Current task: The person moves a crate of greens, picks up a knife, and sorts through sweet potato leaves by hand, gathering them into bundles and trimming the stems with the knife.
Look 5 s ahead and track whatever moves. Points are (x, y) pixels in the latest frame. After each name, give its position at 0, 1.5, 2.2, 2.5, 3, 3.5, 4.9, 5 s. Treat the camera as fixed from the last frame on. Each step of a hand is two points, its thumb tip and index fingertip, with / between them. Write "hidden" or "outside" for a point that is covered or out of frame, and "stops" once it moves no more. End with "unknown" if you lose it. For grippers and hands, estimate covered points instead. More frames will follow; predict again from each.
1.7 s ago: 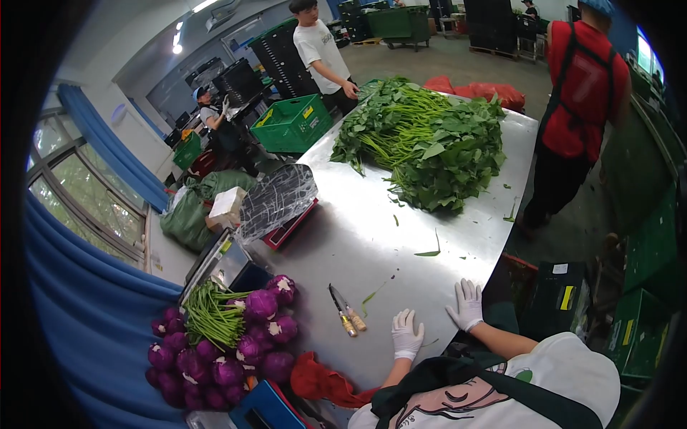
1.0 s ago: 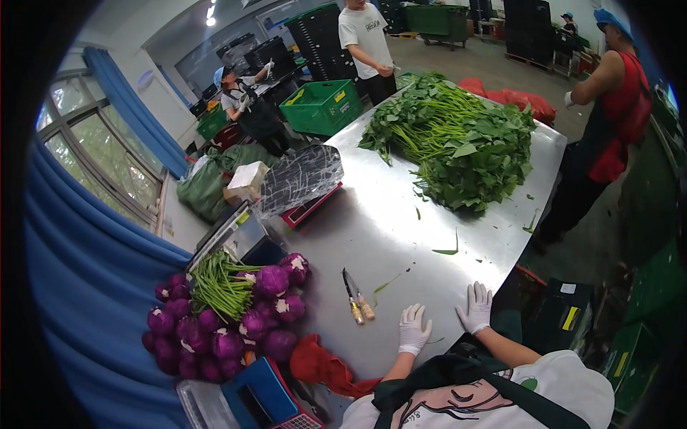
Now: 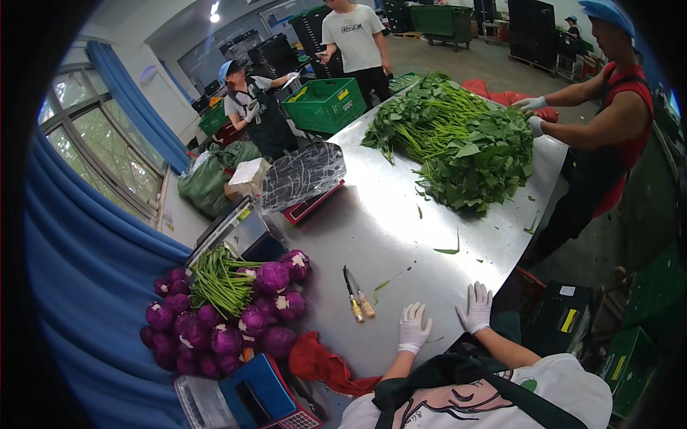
left hand: (430, 320)/(423, 306) (432, 320)/(423, 304) (431, 320)/(423, 305) (430, 320)/(424, 306) (430, 321)/(424, 308) (430, 317)/(423, 303) (397, 295)/(395, 280) (392, 290)/(389, 274)

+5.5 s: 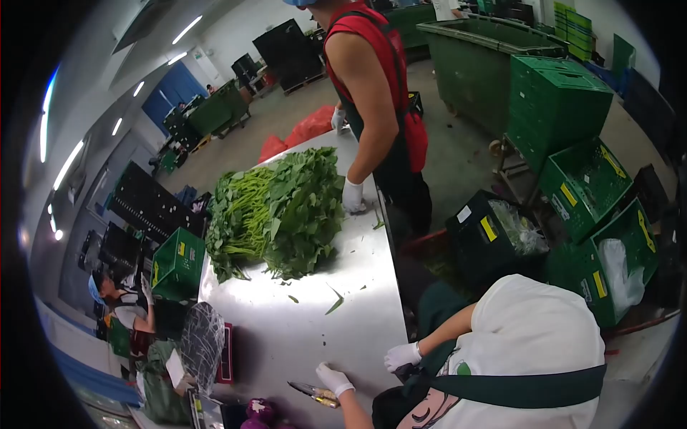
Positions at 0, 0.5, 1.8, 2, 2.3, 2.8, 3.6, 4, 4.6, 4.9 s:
narrow green leaf scrap: (336, 304) (336, 304) (378, 338) (375, 336) (372, 341) (425, 216) hidden hidden hidden hidden
left hand: (330, 370)/(329, 365) (359, 371)/(347, 366) (389, 346)/(384, 341) (385, 348)/(377, 343) (383, 349)/(374, 346) (382, 366)/(375, 364) stops
right hand: (397, 371)/(394, 368) (349, 304)/(351, 301) (387, 338)/(383, 337) (384, 338)/(382, 335) (379, 347)/(377, 342) (420, 228)/(419, 223) (377, 317)/(371, 301) (377, 320)/(371, 302) unknown

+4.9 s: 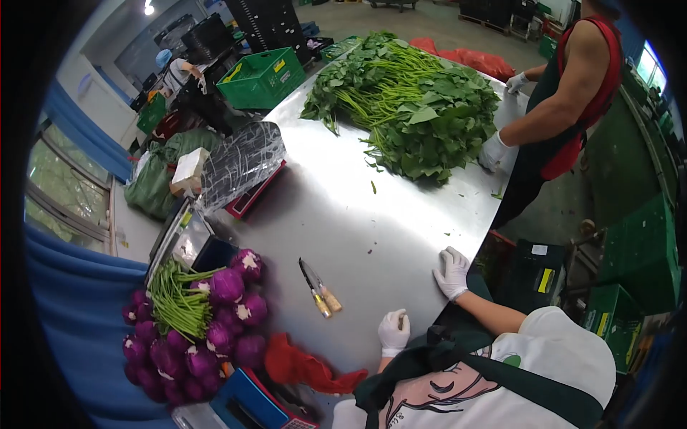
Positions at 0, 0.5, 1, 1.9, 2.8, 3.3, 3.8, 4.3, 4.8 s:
bunch of sweet potato leaves: hidden hidden hidden (412, 137) (415, 138) (418, 138) (420, 137) (430, 142) (429, 247)
left hand: (404, 316)/(404, 311) (393, 279)/(392, 273) (394, 277)/(392, 272) (385, 115)/(388, 128) (391, 108)/(385, 119) (389, 107)/(393, 117) (427, 129)/(408, 125) (439, 140)/(426, 128) (421, 199)/(395, 200)
right hand: (436, 270)/(444, 252) (362, 102)/(375, 94) (388, 127)/(380, 92) (391, 108)/(401, 93) (396, 112)/(399, 101) (388, 103)/(407, 103) (416, 119)/(418, 103) (417, 129)/(421, 106) (404, 185)/(407, 200)

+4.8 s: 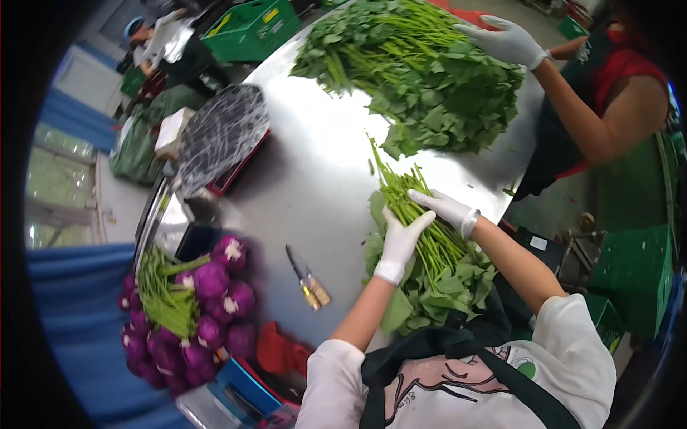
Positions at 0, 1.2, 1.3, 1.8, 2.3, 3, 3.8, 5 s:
curved knife with yellow handle: (304, 283) (283, 296) (281, 301) (291, 287) (327, 273) (404, 260) (390, 264) (456, 180)
knife with wooden handle: (312, 279) (313, 265) (315, 265) hidden hidden hidden hidden (532, 80)
bunch of sweet potato leaves: (429, 252) (418, 248) (418, 248) (418, 248) (418, 248) (418, 248) (418, 248) (415, 255)
left hand: (429, 212)/(397, 200) (294, 315)/(298, 305) (290, 320)/(293, 308) (294, 317)/(305, 300) (343, 306)/(342, 295) (397, 311)/(405, 298) (396, 310)/(402, 294) (380, 218)/(372, 219)
right hand: (410, 192)/(411, 201) (326, 282)/(333, 271) (324, 280)/(332, 273) (408, 210)/(404, 205) (335, 298)/(338, 290) (420, 300)/(422, 299) (499, 278)/(499, 278) (405, 202)/(413, 205)

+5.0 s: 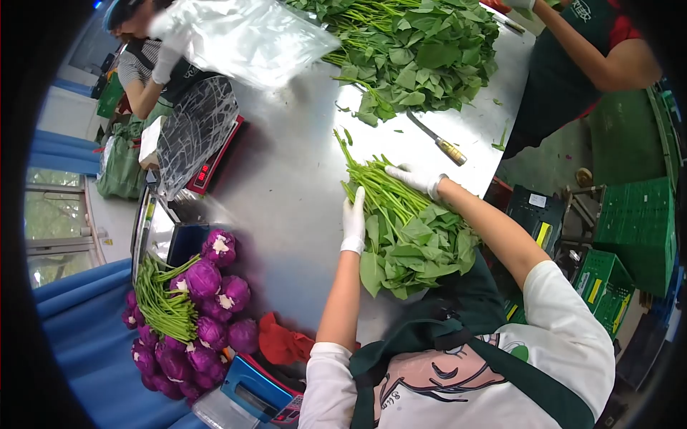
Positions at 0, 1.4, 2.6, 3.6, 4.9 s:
bunch of sweet potato leaves: (406, 223) (395, 231) (411, 225) (355, 280) (374, 327)
left hand: (361, 188)/(355, 191) (315, 228)/(306, 224) (377, 188)/(355, 186) (368, 296)/(364, 231) (378, 311)/(396, 309)
right hand: (386, 167)/(396, 170) (382, 205)/(390, 194) (397, 168)/(399, 168) (350, 323)/(388, 246) (446, 160)/(452, 151)

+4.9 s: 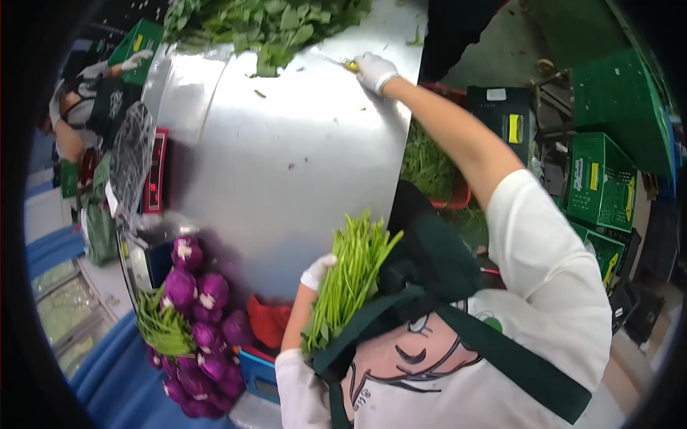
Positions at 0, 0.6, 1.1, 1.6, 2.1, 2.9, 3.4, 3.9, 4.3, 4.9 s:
curved knife with yellow handle: (343, 63) (440, 242) (499, 225) (470, 169) (491, 178) (482, 166) (484, 170) (485, 154) (509, 161) (498, 174)
bunch of sweet potato leaves: (349, 277) (370, 271) (438, 241) (437, 207) (437, 199) (451, 184) (450, 184) (449, 198) (456, 211) (441, 214)
left hand: (334, 256)/(359, 250) (338, 255)/(380, 232) (428, 224)/(444, 202) (446, 185)/(448, 174) (441, 178)/(444, 169) (433, 168)/(469, 181) (447, 171)/(468, 182) (461, 173)/(469, 177) (474, 190)/(477, 187) (446, 197)/(459, 188)
right hand: (357, 75)/(362, 65) (448, 255)/(443, 239) (515, 241)/(515, 228) (489, 193)/(494, 179) (509, 209)/(511, 198) (494, 192)/(496, 183) (496, 197)/(498, 188) (498, 172)/(497, 168) (523, 186)/(526, 179) (503, 198)/(505, 193)

